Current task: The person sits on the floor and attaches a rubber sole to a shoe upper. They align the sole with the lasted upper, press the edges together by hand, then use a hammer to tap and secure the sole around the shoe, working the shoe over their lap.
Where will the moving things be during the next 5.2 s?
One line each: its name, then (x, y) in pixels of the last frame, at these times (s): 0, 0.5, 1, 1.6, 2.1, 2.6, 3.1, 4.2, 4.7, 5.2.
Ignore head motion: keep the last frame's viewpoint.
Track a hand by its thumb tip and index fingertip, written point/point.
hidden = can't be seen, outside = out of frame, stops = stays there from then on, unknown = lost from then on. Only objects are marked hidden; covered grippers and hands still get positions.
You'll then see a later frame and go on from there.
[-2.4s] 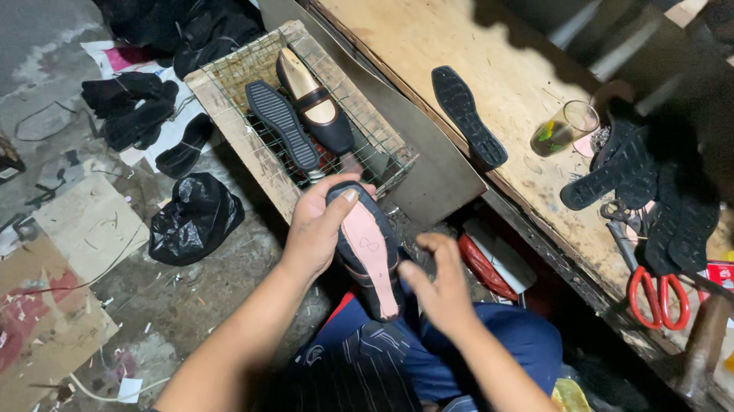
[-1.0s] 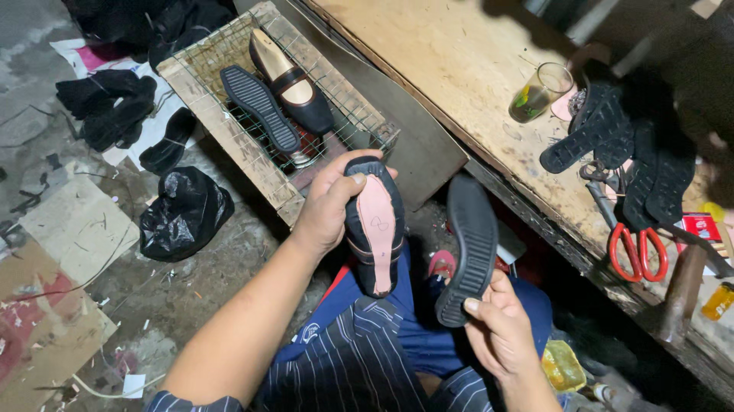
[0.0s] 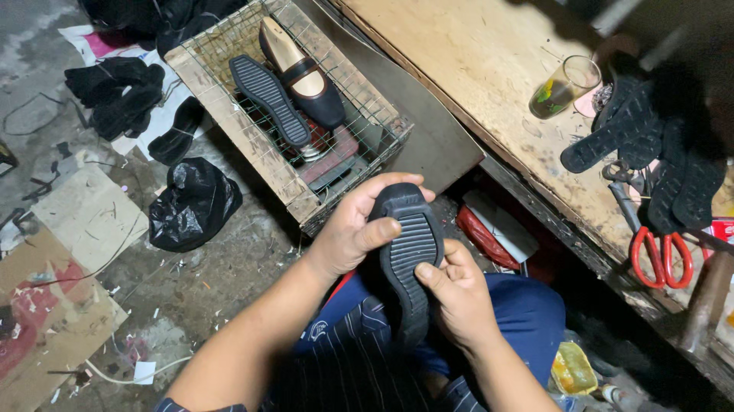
black lasted shoe upper with brown strap: (382, 265) (378, 272) (377, 273) (373, 266) (361, 231) (349, 229) (345, 233) (433, 277) (395, 292) (412, 266)
black ribbed rubber sole: (408, 254) (404, 256) (402, 254) (396, 246) (377, 200) (363, 203) (351, 206) (432, 305) (410, 311) (400, 331)
left hand: (397, 227)/(418, 180) (406, 234)/(415, 187) (403, 230)/(411, 187) (387, 201)/(394, 173) (351, 136)/(356, 141) (335, 133)/(343, 136) (327, 159)/(332, 150) (367, 345)/(396, 292) (372, 269)/(394, 269) (427, 223)/(447, 230)
right hand: (422, 269)/(422, 250) (417, 266)/(416, 250) (416, 265)/(415, 248) (407, 264)/(405, 245) (427, 250)/(411, 242) (406, 256)/(404, 248) (398, 264)/(398, 247) (501, 290)/(495, 274) (453, 276)/(454, 259) (427, 324)/(429, 287)

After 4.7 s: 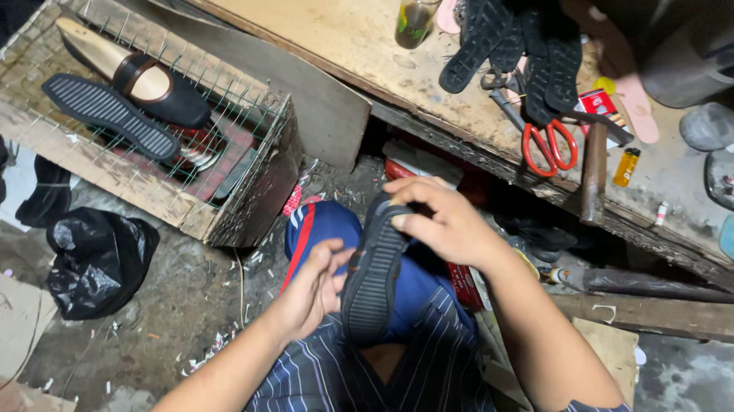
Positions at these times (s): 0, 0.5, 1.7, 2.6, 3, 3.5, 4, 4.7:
black lasted shoe upper with brown strap: (357, 261) (362, 232) (360, 254) (392, 225) (395, 225) (379, 213) (375, 215) (361, 220)
black ribbed rubber sole: (375, 272) (367, 291) (376, 277) (388, 276) (392, 276) (394, 228) (384, 235) (372, 237)
left hand: (328, 250)/(350, 241) (359, 187)/(381, 186) (365, 199)/(393, 194) (407, 257)/(413, 208) (410, 254)/(415, 218) (397, 234)/(391, 193) (386, 246)/(385, 204) (358, 242)/(355, 214)
right hand: (400, 225)/(396, 210) (391, 276)/(380, 243) (396, 258)/(405, 231) (405, 259)/(418, 240) (407, 258)/(417, 238) (399, 243)/(407, 205) (390, 246)/(402, 229) (369, 253)/(382, 215)

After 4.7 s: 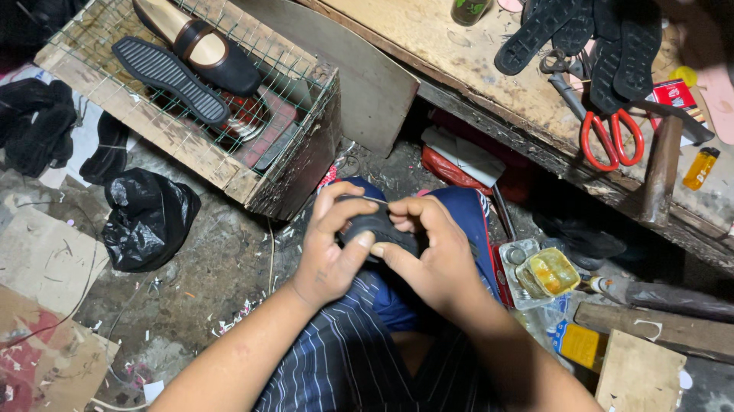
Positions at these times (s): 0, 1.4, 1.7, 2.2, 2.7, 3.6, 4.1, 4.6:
black lasted shoe upper with brown strap: (374, 215) (377, 225) (369, 225) (357, 224) (370, 227) (397, 227) (399, 237) (397, 237)
black ribbed rubber sole: (383, 235) (376, 248) (377, 248) (375, 245) (373, 251) (397, 254) (401, 264) (399, 263)
left hand: (368, 238)/(368, 208) (332, 238)/(338, 214) (348, 243)/(343, 215) (349, 244)/(352, 221) (350, 246)/(350, 220) (365, 246)/(379, 215) (396, 268)/(390, 218) (366, 277)/(396, 209)
right hand: (378, 251)/(396, 212) (391, 247)/(409, 232) (383, 254)/(380, 232) (358, 252)/(366, 232) (381, 254)/(387, 238) (425, 252)/(435, 229) (425, 272)/(443, 260) (432, 278)/(466, 236)

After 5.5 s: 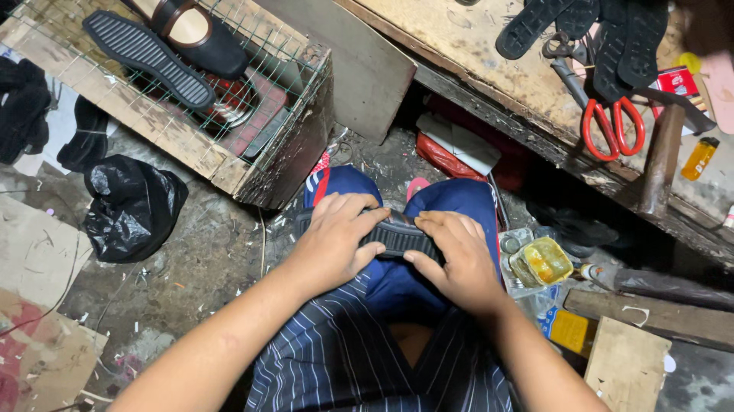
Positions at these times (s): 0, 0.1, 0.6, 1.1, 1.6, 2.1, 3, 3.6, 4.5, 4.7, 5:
black lasted shoe upper with brown strap: (397, 219) (395, 219) (401, 223) (391, 227) (393, 229) (392, 230) (395, 237) (403, 237) stops
black ribbed rubber sole: (393, 239) (393, 240) (398, 245) (385, 250) (387, 248) (387, 252) (392, 257) (396, 257) (396, 255) stops
left hand: (381, 250)/(385, 212) (381, 248)/(386, 218) (389, 240)/(389, 224) (375, 256)/(382, 243) (383, 239)/(379, 232) (385, 240)/(377, 231) (385, 253)/(379, 239) (388, 257)/(388, 236) (398, 267)/(387, 246) (397, 260)/(389, 243) (399, 260)/(390, 237)
right hand: (409, 258)/(418, 221) (407, 255)/(420, 224) (400, 255)/(412, 224) (385, 261)/(397, 243) (384, 250)/(403, 239) (391, 243)/(406, 238) (399, 256)/(412, 244) (413, 275)/(430, 243) (410, 273)/(417, 239) stops

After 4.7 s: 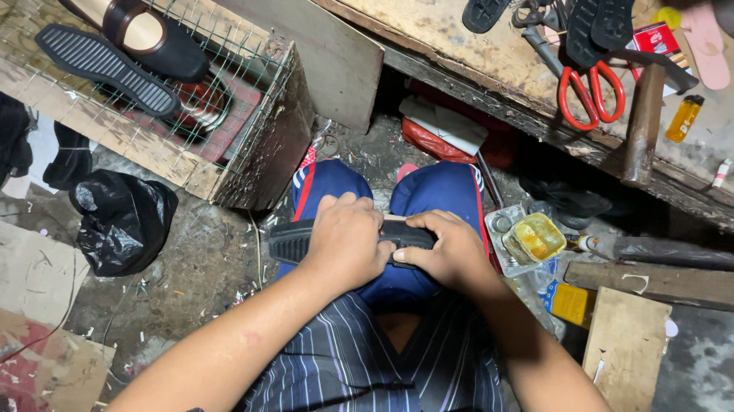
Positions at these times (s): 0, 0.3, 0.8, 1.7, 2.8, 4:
black lasted shoe upper with brown strap: (391, 224) (393, 220) (356, 215) (365, 224) (335, 213) (379, 205)
black ribbed rubber sole: (385, 240) (387, 236) (356, 238) (355, 245) (337, 240) (382, 228)
left hand: (386, 247)/(376, 230) (388, 247)/(377, 224) (338, 243)/(333, 216) (345, 242)/(335, 228) (315, 239)/(306, 207) (397, 244)/(398, 186)
right hand: (399, 258)/(410, 225) (398, 255)/(409, 222) (376, 250)/(380, 222) (365, 246)/(363, 217) (347, 238)/(344, 208) (395, 228)/(401, 209)

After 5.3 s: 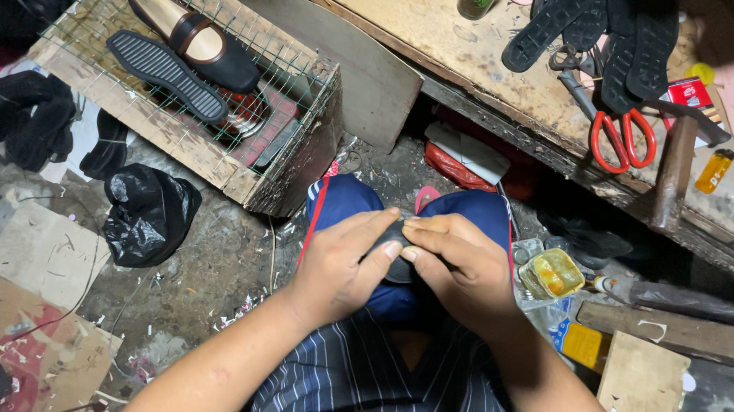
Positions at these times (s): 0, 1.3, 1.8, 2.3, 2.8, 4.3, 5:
black lasted shoe upper with brown strap: (395, 232) (382, 222) (402, 223) (391, 219) stops
black ribbed rubber sole: (398, 263) (384, 246) (410, 248) (395, 246) (395, 245) (391, 240) (398, 247)
left hand: (394, 245)/(394, 213) (384, 256)/(362, 195) (375, 274)/(418, 201) (378, 254)/(404, 202) (383, 242)/(397, 207) (389, 255)/(393, 212) (394, 247)/(394, 214)
right hand: (406, 256)/(407, 231) (397, 246)/(397, 220) (448, 244)/(476, 201) (410, 244)/(414, 223) (404, 240)/(411, 225) (395, 241)/(401, 226) (412, 239)/(421, 230)

